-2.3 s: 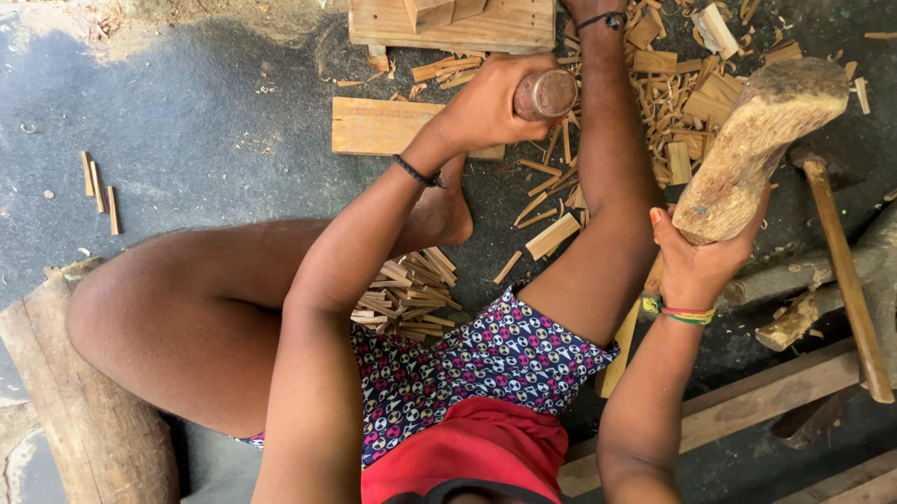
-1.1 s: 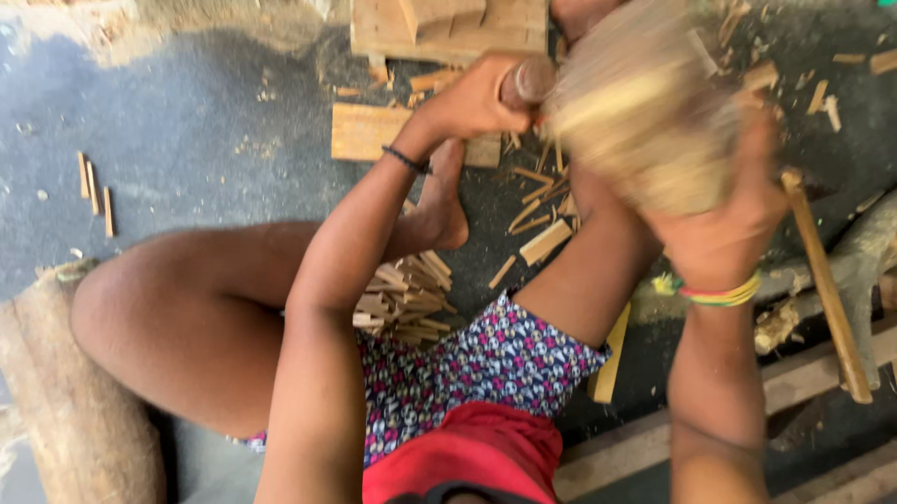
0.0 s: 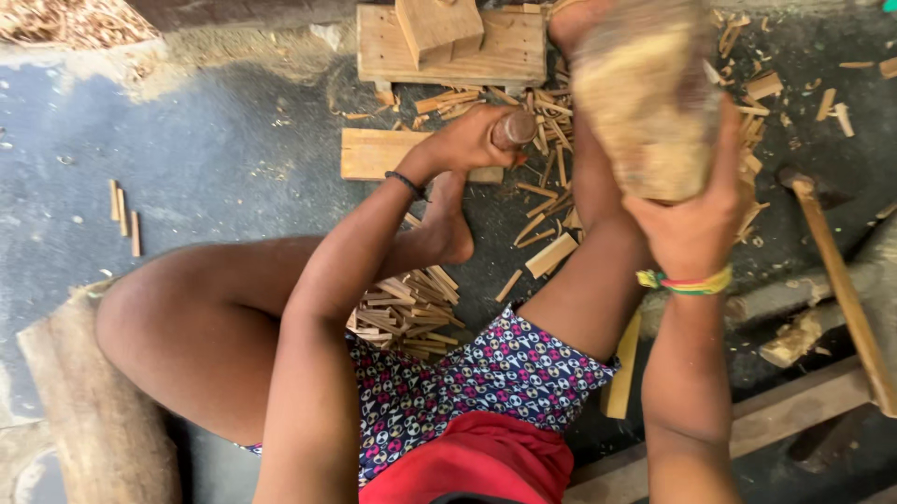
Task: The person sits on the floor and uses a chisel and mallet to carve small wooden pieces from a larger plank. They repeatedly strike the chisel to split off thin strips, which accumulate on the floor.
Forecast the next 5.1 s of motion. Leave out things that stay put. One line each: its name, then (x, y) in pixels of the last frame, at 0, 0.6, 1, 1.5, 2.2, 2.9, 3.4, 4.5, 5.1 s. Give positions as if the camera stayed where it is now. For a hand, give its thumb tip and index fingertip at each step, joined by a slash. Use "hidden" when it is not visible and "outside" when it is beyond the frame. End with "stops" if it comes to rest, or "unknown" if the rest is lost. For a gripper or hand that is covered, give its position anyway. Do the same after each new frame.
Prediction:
wooden-handled chisel: (509, 133) (533, 105) (545, 112) (549, 117) (521, 96) (503, 71) (502, 79) (480, 116) (448, 99)
wooden mallet: (648, 105) (709, 137) (720, 142) (752, 134) (646, 113) (676, 110) (705, 111) (617, 117) (736, 223)
left hand: (521, 161)/(527, 124) (548, 129)/(542, 100) (554, 137)/(555, 107) (552, 146)/(560, 109) (530, 137)/(536, 97) (520, 112)/(520, 79) (519, 118)/(516, 84) (500, 138)/(491, 116) (473, 121)/(464, 107)
right hand: (618, 172)/(717, 100) (655, 200)/(748, 144) (655, 207)/(754, 154) (665, 201)/(790, 149) (628, 169)/(739, 90) (624, 164)/(739, 88) (645, 167)/(770, 86) (596, 176)/(673, 107) (678, 265)/(746, 238)

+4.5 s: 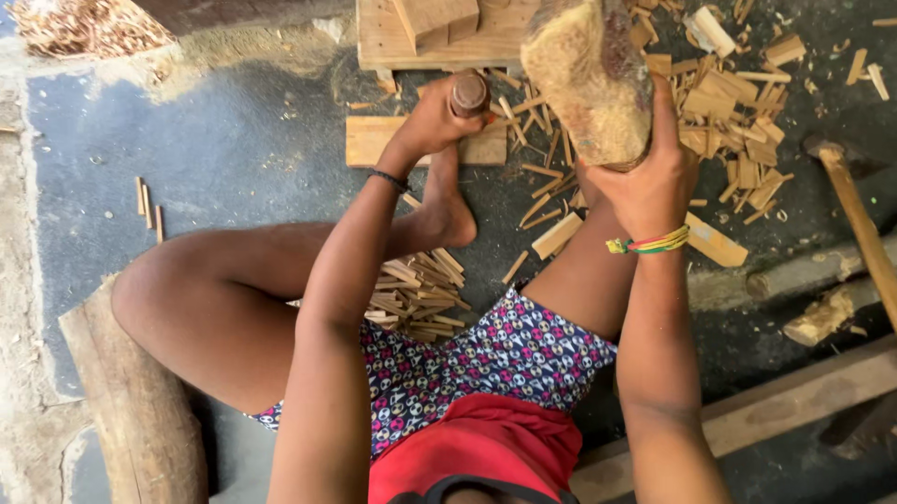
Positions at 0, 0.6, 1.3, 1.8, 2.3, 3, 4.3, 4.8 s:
wooden-handled chisel: (468, 98) (436, 83) (434, 29) (360, 39) (329, 18) (324, 31) (430, 85) (480, 88)
wooden mallet: (596, 87) (737, 195) (664, 276) stops
thin wooden strip: hidden hidden hidden hidden (476, 122) (467, 98) (515, 130) (494, 128)
left hand: (489, 119)/(479, 97) (462, 104)/(453, 90) (482, 36)/(461, 31) (405, 30)/(381, 29) (368, 9)/(349, 10) (360, 14)/(339, 15) (469, 90)/(445, 64) (509, 110)/(491, 62)
right hand: (582, 151)/(654, 72) (680, 242)/(751, 211) (674, 271)/(715, 266) (508, 118)/(515, 81) (491, 124)/(494, 98) (489, 125)/(491, 123) (523, 127)/(521, 126) (500, 128)/(501, 123)

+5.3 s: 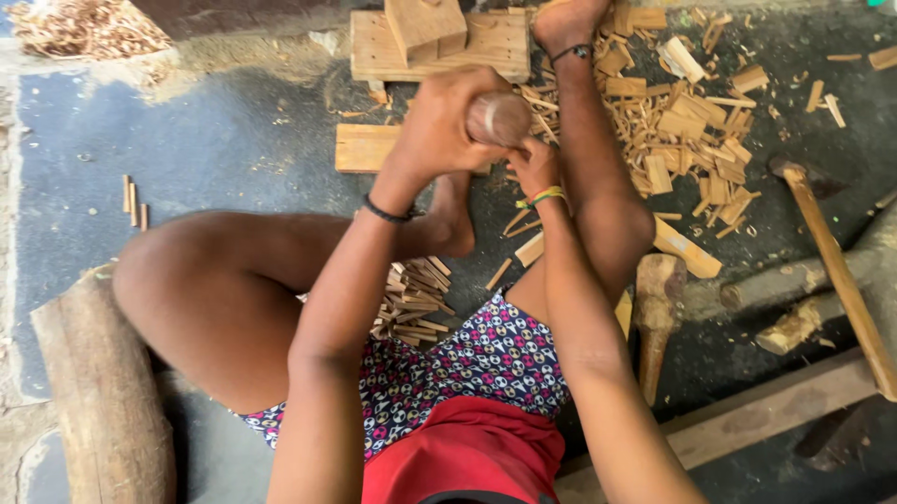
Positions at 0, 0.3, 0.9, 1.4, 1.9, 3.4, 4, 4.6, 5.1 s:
wooden-handled chisel: (495, 122) (505, 118) (493, 108) (490, 111) (488, 110) (527, 100) (546, 102) (515, 87) (515, 83)
wooden mallet: (656, 308) (656, 308) (656, 308) (656, 308) (656, 308) (656, 308) (656, 308) (665, 311) (819, 272)
left hand: (515, 147)/(502, 98) (517, 144)/(506, 97) (499, 131)/(486, 85) (499, 126)/(485, 92) (491, 130)/(482, 89) (551, 111)/(535, 94) (556, 118)/(553, 89) (542, 109)/(530, 87) (535, 108)/(531, 79)
right hand: (507, 149)/(507, 147) (511, 147)/(513, 145) (487, 155)/(492, 147) (487, 159)/(493, 159) (488, 153)/(489, 151) (717, 327)/(712, 329) (680, 320)/(688, 330) (648, 337)/(681, 337) (741, 286)/(768, 287)

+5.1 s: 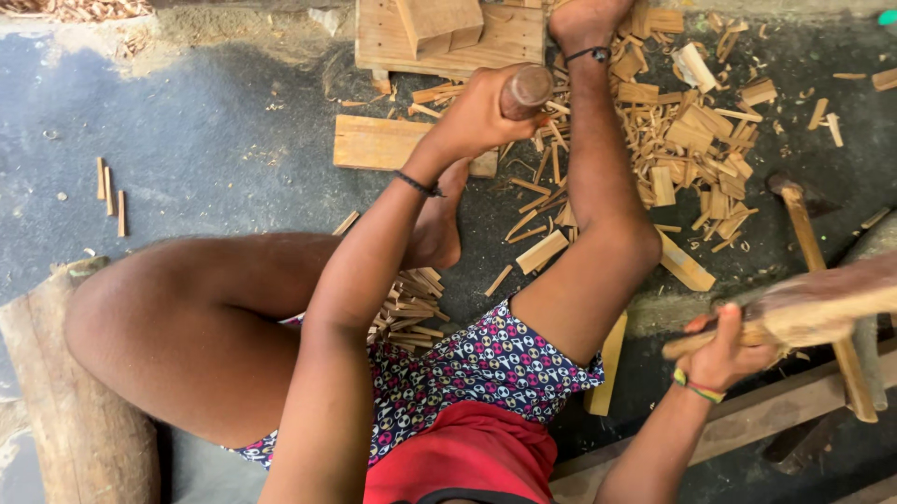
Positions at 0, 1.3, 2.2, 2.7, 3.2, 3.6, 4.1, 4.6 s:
wooden-handled chisel: (524, 95) (536, 105) (522, 91) (537, 109) (527, 103) (519, 97) (517, 119) (523, 122)
wooden mallet: (813, 311) (803, 195) (813, 64) (649, 65) (581, 110) (764, 50) (612, 90) (731, 69)
left hand: (543, 124)/(540, 92) (552, 134)/(549, 101) (541, 121)/(538, 93) (549, 137)/(551, 103) (546, 139)/(548, 77) (538, 128)/(532, 99) (524, 147)/(519, 115) (535, 146)/(537, 114)
right hand: (728, 307)/(751, 308) outside/(870, 170) (720, 131)/(842, 66) (651, 119)/(762, 30) (621, 165)/(671, 56) (682, 126)/(800, 38) (616, 151)/(696, 57) (704, 137)/(823, 49)

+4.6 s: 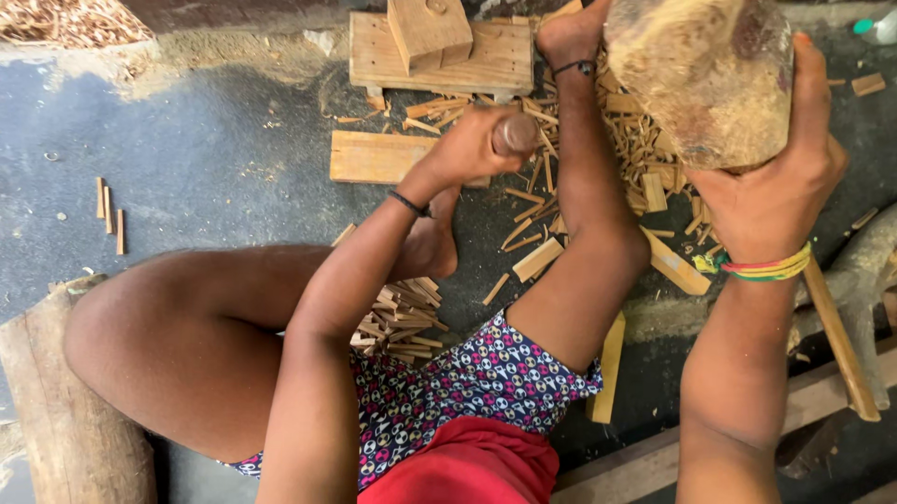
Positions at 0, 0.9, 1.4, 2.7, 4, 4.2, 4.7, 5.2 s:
wooden-handled chisel: (513, 137) (516, 140) (515, 141) hidden (539, 118) (544, 131) (523, 148) (430, 132)
wooden mallet: (704, 81) (645, 93) (642, 101) (555, 142) (719, 364) (682, 359) (672, 348) hidden
left hand: (526, 159)/(526, 129) (526, 163)/(528, 133) (527, 166)/(525, 137) (514, 174)/(517, 135) (584, 142)/(568, 131) (583, 155)/(569, 143) (565, 167)/(540, 151) (472, 143)/(451, 132)
right hand: (687, 145)/(793, 58) (614, 156)/(707, 84) (615, 163)/(701, 102) (578, 180)/(631, 121) (685, 395)/(748, 387) (659, 395)/(706, 385) (651, 372)/(692, 370) (640, 265)/(660, 257)

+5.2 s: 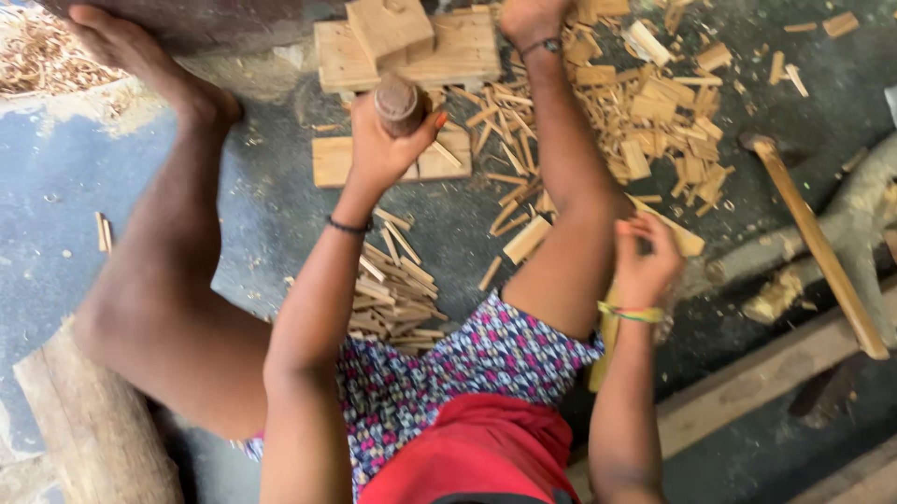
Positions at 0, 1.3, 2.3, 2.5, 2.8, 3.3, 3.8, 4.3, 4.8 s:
wooden-handled chisel: (401, 108) (314, 83) (354, 89) (346, 89) (354, 88) (336, 100) (382, 102) (374, 104) (384, 171)
thin wooden strip: (446, 153) (394, 231) (413, 218) stops
left hand: (441, 114)/(421, 107) (351, 73)/(335, 78) (393, 86)/(374, 87) (384, 84)/(367, 88) (390, 84)/(378, 90) (376, 96)/(360, 98) (416, 104)/(396, 101) (410, 108)/(393, 105) (432, 187)/(432, 166)
right hand: (619, 222)/(637, 213) (413, 242)/(397, 239) (421, 243)/(425, 222) (431, 252)/(436, 233) (427, 248)/(431, 244) (585, 152)/(577, 149) (504, 189)/(505, 181) (426, 241)/(425, 205) (462, 192)/(464, 164)

